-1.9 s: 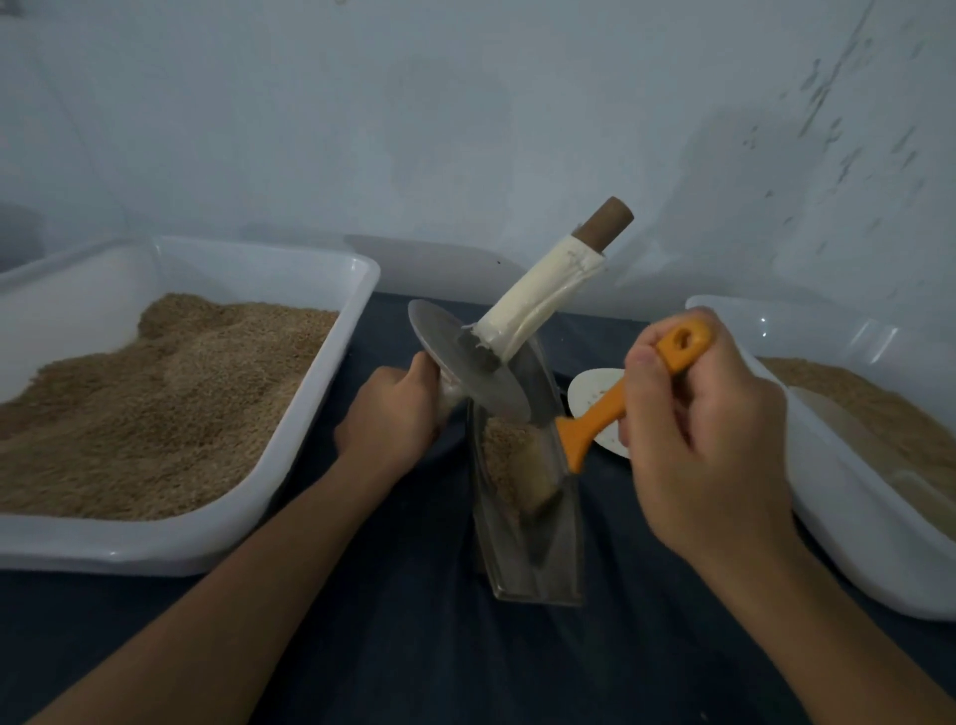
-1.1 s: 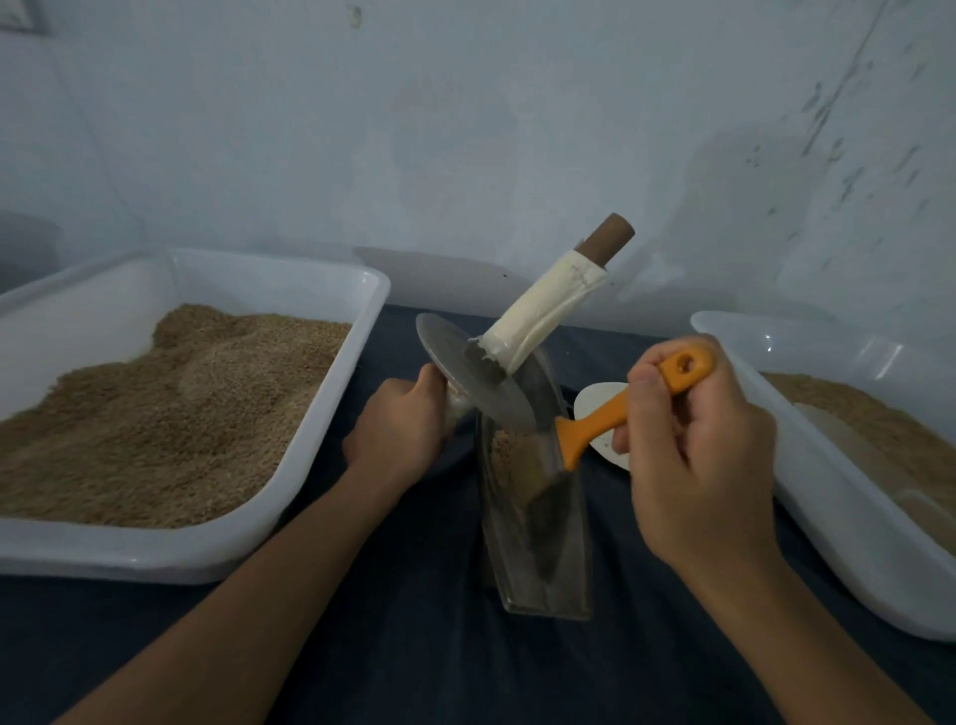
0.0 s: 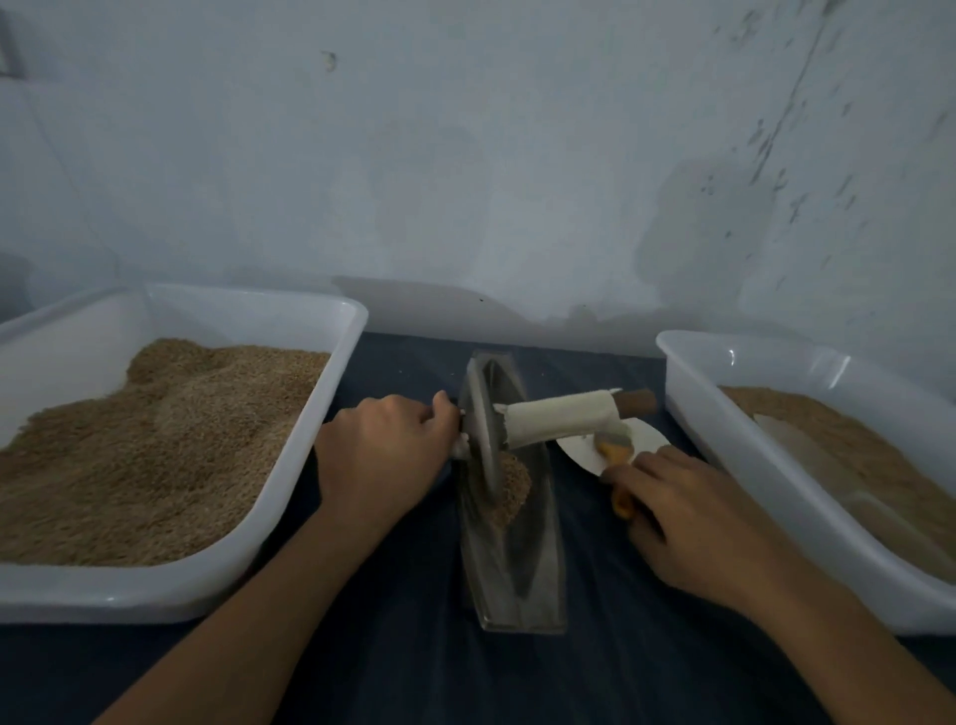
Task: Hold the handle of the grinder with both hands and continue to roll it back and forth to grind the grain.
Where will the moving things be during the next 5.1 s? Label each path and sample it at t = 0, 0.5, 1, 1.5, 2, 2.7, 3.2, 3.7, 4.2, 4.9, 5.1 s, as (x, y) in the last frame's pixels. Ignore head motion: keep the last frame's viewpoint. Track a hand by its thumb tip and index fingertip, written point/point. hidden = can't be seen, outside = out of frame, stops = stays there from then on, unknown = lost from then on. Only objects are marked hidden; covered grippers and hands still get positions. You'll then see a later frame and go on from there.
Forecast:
metal grinding wheel with wooden handles: (484, 428) (501, 432) (517, 441) (503, 405) (521, 460) (520, 465) (508, 406) (505, 416) (514, 470) (515, 449) (514, 456)
orange-handled brush: (617, 466) (617, 505) stops
left hand: (438, 393)/(407, 462) (459, 401)/(435, 418) (484, 399)/(448, 425) (471, 358)/(435, 395) (474, 404)/(453, 444) (474, 418)/(452, 449) (457, 370)/(445, 387) (462, 378)/(447, 375) (464, 434)/(447, 391) (477, 410)/(462, 396) (472, 416)/(460, 385)
right hand: (628, 521)/(600, 491) (552, 383)/(560, 414) (562, 429)/(583, 446) (555, 383)/(562, 405) (589, 439)/(600, 488) (586, 438)/(596, 486) (556, 394)/(568, 407) (555, 378)/(561, 409) (577, 442)/(563, 457) (572, 424)/(558, 422) (570, 431)/(558, 446)

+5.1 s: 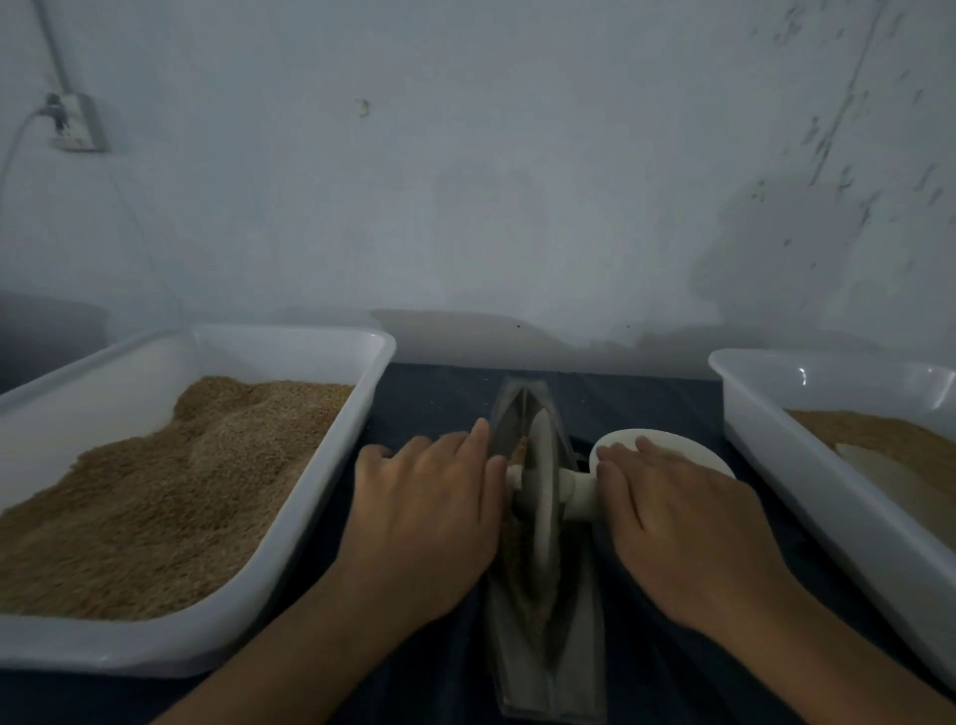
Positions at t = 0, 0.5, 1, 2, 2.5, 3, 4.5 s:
metal grinding wheel with wooden handles: (544, 495) (536, 460) (541, 421) (534, 460) (522, 419) (532, 502) (551, 509)
left hand: (493, 451)/(484, 417) (487, 426)/(478, 433) (494, 373)/(481, 364) (476, 412)/(469, 451) (468, 395)/(462, 424) (483, 467)/(466, 426) (481, 469)/(466, 431)
right hand: (605, 466)/(595, 483) (592, 421)/(608, 465) (606, 414)/(610, 412) (592, 424)/(586, 448) (592, 377)/(601, 413) (609, 464)/(602, 462) (620, 476)/(602, 458)

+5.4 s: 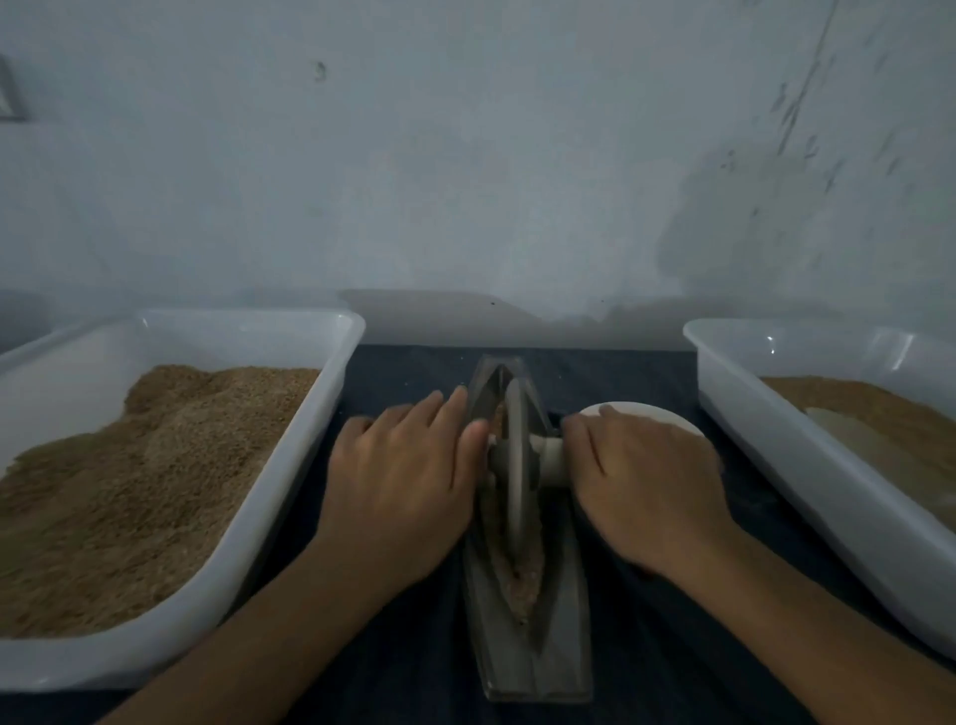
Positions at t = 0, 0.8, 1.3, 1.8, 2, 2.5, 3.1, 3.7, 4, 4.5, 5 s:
metal grinding wheel with wooden handles: (517, 462) (511, 448) (526, 478) (501, 406) (522, 477) (507, 397) (508, 419) (529, 478) (515, 395) (514, 463) (518, 461)
left hand: (472, 414)/(462, 399) (473, 415)/(455, 377) (482, 464)/(471, 404) (482, 365)/(456, 341) (496, 455)/(447, 402) (481, 362)/(463, 392) (489, 382)/(474, 376) (490, 469)/(474, 394) (488, 357)/(466, 380) (489, 440)/(457, 388) (491, 440)/(458, 396)
right hand: (576, 415)/(584, 472) (569, 397)/(568, 459) (552, 450)/(556, 392) (528, 355)/(546, 369) (548, 444)/(554, 413) (531, 348)/(549, 390) (529, 379)/(542, 367) (555, 487)/(568, 412) (526, 345)/(557, 410) (539, 436)/(551, 400) (551, 429)/(555, 419)

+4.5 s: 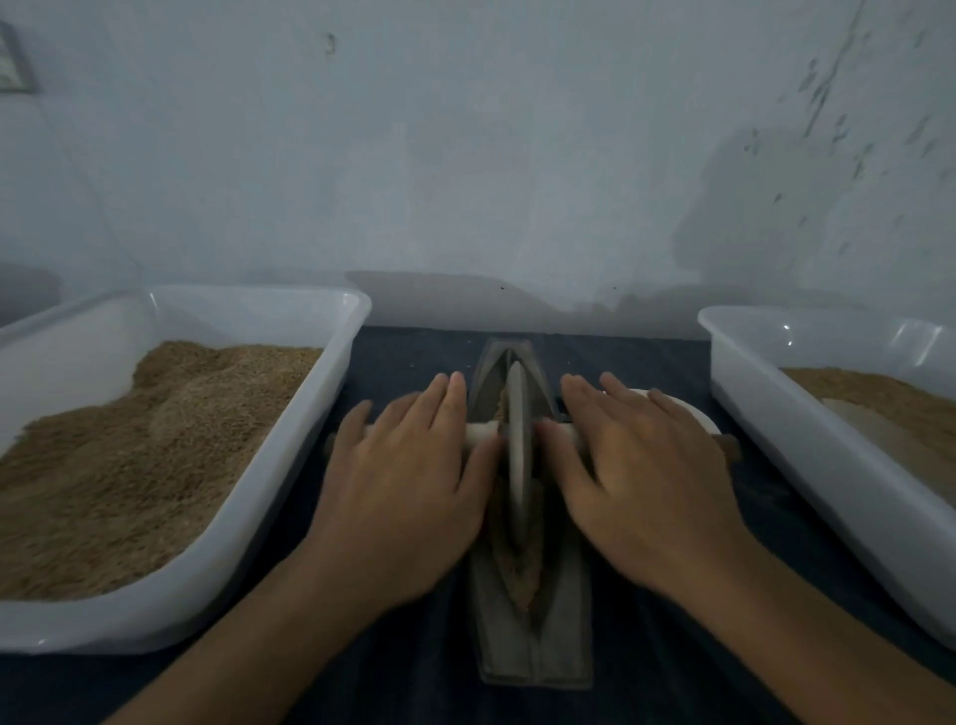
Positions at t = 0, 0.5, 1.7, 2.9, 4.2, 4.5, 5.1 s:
metal grinding wheel with wooden handles: (518, 445) (523, 444) (511, 386) (531, 475) (520, 402) (522, 469) (517, 457)
left hand: (493, 420)/(462, 368) (496, 421)/(463, 377) (495, 347)/(482, 369) (479, 474)/(462, 419) (480, 351)/(467, 385) (471, 456)/(457, 389) (478, 445)/(464, 384)
right hand: (545, 417)/(558, 383) (557, 411)/(563, 403) (547, 342)/(565, 389) (577, 456)/(594, 425) (557, 354)/(574, 405) (581, 421)/(588, 476) (570, 423)/(571, 397)

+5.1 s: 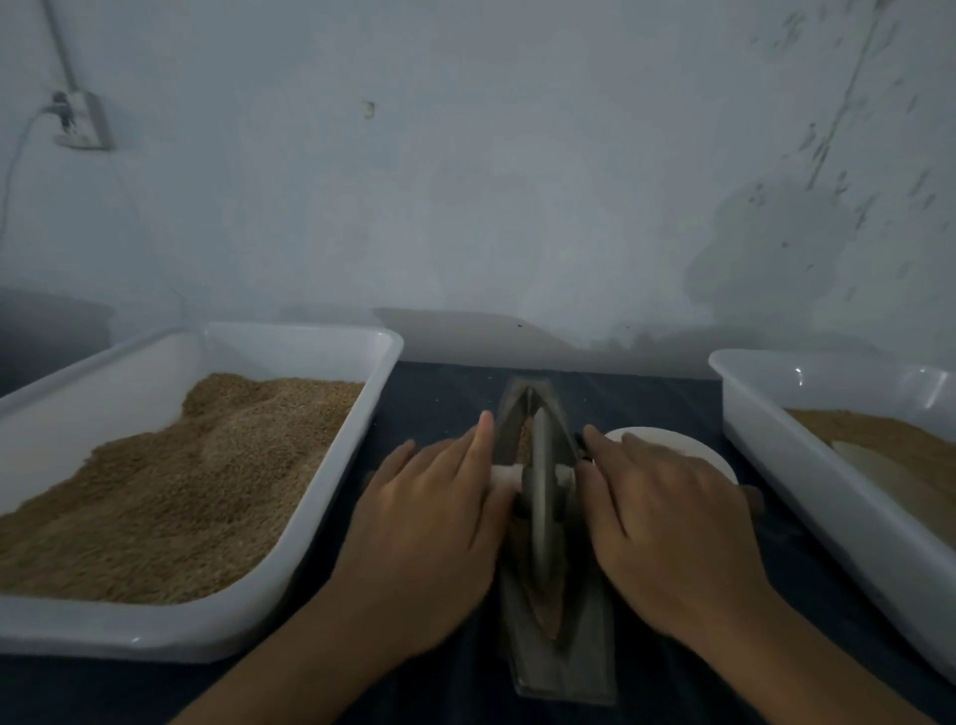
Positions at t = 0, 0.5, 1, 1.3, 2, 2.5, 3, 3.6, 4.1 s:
metal grinding wheel with wooden handles: (542, 490) (546, 423) (542, 471) (549, 428) (540, 420) (552, 489) (540, 441) (529, 413) (536, 485)
left hand: (508, 477)/(493, 421) (512, 377)/(491, 404) (511, 437)/(496, 410) (517, 387)/(493, 389) (501, 391)/(485, 408) (497, 462)/(481, 450) (506, 407)/(490, 424) (489, 393)/(471, 397) (491, 473)/(469, 485)
right hand: (591, 459)/(591, 435) (574, 379)/(586, 426) (579, 425)/(574, 467) (585, 392)/(591, 435) (578, 386)/(587, 423) (606, 459)/(628, 519) (583, 404)/(603, 451) (569, 375)/(584, 414) (595, 439)/(617, 483)

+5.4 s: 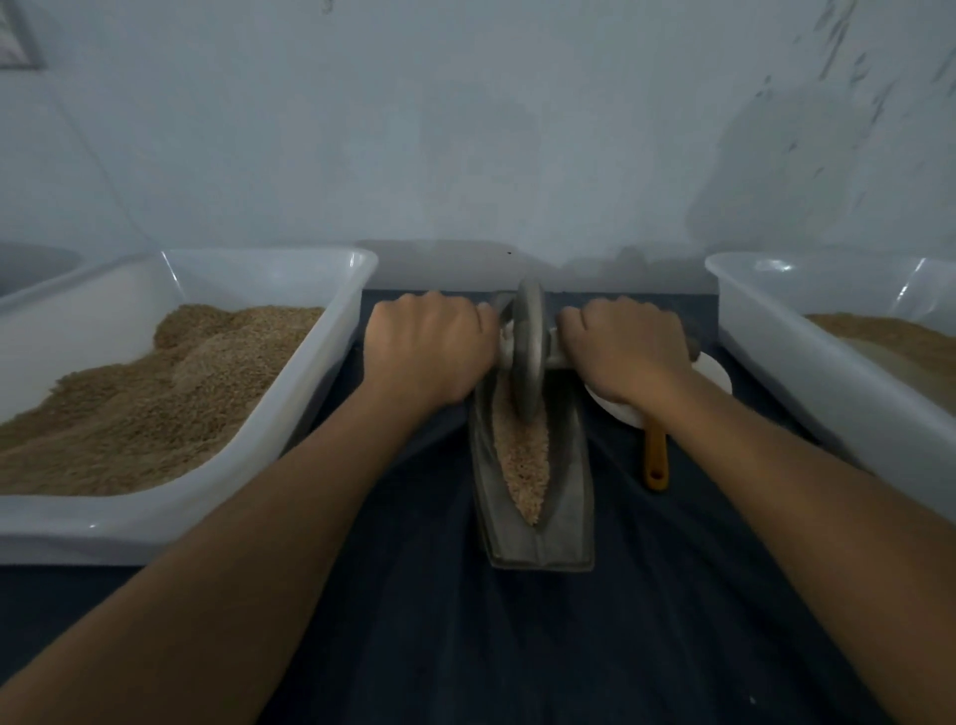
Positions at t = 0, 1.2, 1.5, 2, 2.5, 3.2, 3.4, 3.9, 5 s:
metal grinding wheel with wooden handles: (529, 348) (528, 388) (523, 335) (523, 396) (524, 347) (524, 334) (535, 396) (520, 333) (526, 389)
left hand: (469, 315)/(461, 334) (463, 344)/(448, 388) (467, 299)/(450, 322) (464, 366)/(454, 411) (474, 311)/(459, 336) (479, 297)/(460, 332) (481, 356)/(468, 325) (476, 305)/(462, 332) (483, 361)/(477, 327)
right hand: (578, 309)/(593, 342) (587, 350)/(604, 394) (563, 293)/(583, 338) (585, 358)/(584, 343) (573, 303)/(584, 350) (568, 294)/(576, 338) (587, 345)/(580, 345) (568, 292)/(573, 333) (584, 342)/(569, 334)

